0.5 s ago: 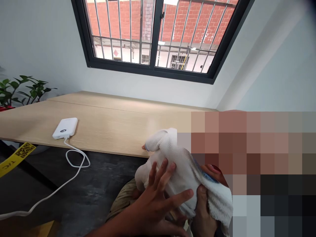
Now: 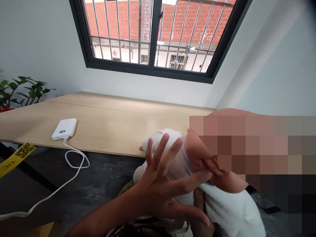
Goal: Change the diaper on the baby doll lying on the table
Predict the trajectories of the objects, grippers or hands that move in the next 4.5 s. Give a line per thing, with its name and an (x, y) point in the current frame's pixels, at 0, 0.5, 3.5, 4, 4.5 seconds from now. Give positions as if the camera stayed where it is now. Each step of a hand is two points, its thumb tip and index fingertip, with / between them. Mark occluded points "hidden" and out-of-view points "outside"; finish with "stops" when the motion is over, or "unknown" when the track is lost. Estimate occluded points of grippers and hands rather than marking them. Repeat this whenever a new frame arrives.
baby doll in white clothes: (191, 183) (192, 183) hidden (238, 109) (227, 111)
white disposable diaper: (175, 227) (161, 197) (176, 209) (168, 192) hidden
left hand: (203, 223)/(195, 173) (158, 165)/(156, 151) (141, 161)/(151, 175) (155, 182)/(156, 178) unknown

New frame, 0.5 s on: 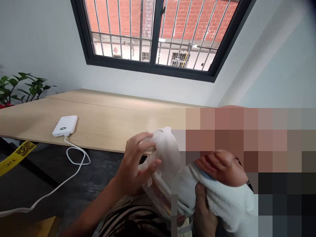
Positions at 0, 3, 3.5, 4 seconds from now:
baby doll in white clothes: (193, 181) hidden (242, 107) (231, 110)
white disposable diaper: (160, 194) (176, 207) (167, 190) hidden
left hand: (159, 163)/(157, 149) (142, 159)/(152, 173) (156, 180)/(157, 176) unknown

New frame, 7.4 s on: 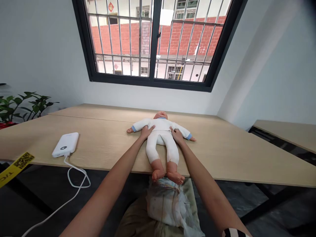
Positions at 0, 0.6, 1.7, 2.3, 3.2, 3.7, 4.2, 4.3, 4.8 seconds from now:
baby doll in white clothes: (161, 130) (161, 130) (161, 130) (161, 130) (161, 130) (162, 129) (160, 129) (159, 129) (154, 129)
left hand: (156, 125)/(152, 127) (153, 129)/(148, 129) (148, 132)/(147, 130) (147, 128)/(145, 128) (149, 130)/(145, 128) (147, 125)/(148, 125) (148, 128)/(145, 129) (146, 128)/(144, 129) (140, 130)/(139, 130)
right hand: (170, 127)/(171, 134) (177, 130)/(176, 132) (175, 136)/(174, 134) (178, 131)/(178, 132) (175, 132)/(177, 131) (175, 133)/(178, 130) (171, 132)/(171, 131) (169, 133)/(169, 131) (164, 135)/(163, 130)

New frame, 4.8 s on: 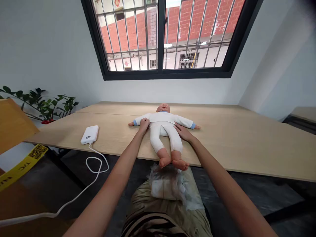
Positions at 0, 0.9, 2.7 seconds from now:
left hand: (149, 123)/(148, 123) (149, 123)/(149, 123) (163, 195)/(164, 187)
right hand: (173, 127)/(172, 123) (172, 127)/(172, 123) (182, 182)/(179, 186)

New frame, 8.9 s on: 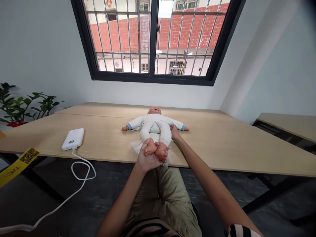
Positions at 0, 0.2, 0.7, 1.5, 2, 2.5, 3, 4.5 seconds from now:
white disposable diaper: (154, 139) (154, 139) (154, 139) (154, 139) (154, 139) (152, 146) (153, 144) (154, 128)
left hand: (151, 140)/(158, 145) (151, 142)/(159, 146) (150, 143)/(158, 147) (149, 152)/(155, 152) (128, 141)/(128, 139) (131, 142)/(131, 143) (133, 143)/(135, 144) (152, 136)/(152, 126)
right hand: (165, 129)/(168, 125) (166, 129)/(171, 125) (180, 127)/(180, 126) (168, 142)/(172, 135) (175, 144)/(176, 135) (156, 167)/(155, 150) (150, 163)/(150, 150) (155, 115)/(153, 117)

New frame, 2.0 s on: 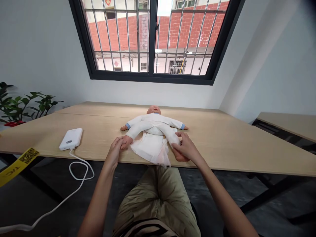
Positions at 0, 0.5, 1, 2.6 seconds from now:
white disposable diaper: (152, 146) (151, 146) (152, 144) (155, 128)
left hand: (127, 140)/(127, 138) (130, 142)/(129, 142) (132, 143)/(133, 144) (151, 136)/(151, 125)
right hand: (174, 143)/(175, 135) (154, 166)/(154, 150) (149, 162)/(149, 149) (154, 114)/(152, 116)

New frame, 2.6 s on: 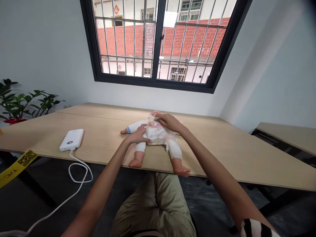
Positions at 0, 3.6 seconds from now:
left hand: (152, 141)/(153, 130) (171, 145)/(172, 137)
right hand: (157, 120)/(155, 121) (171, 125)/(172, 131)

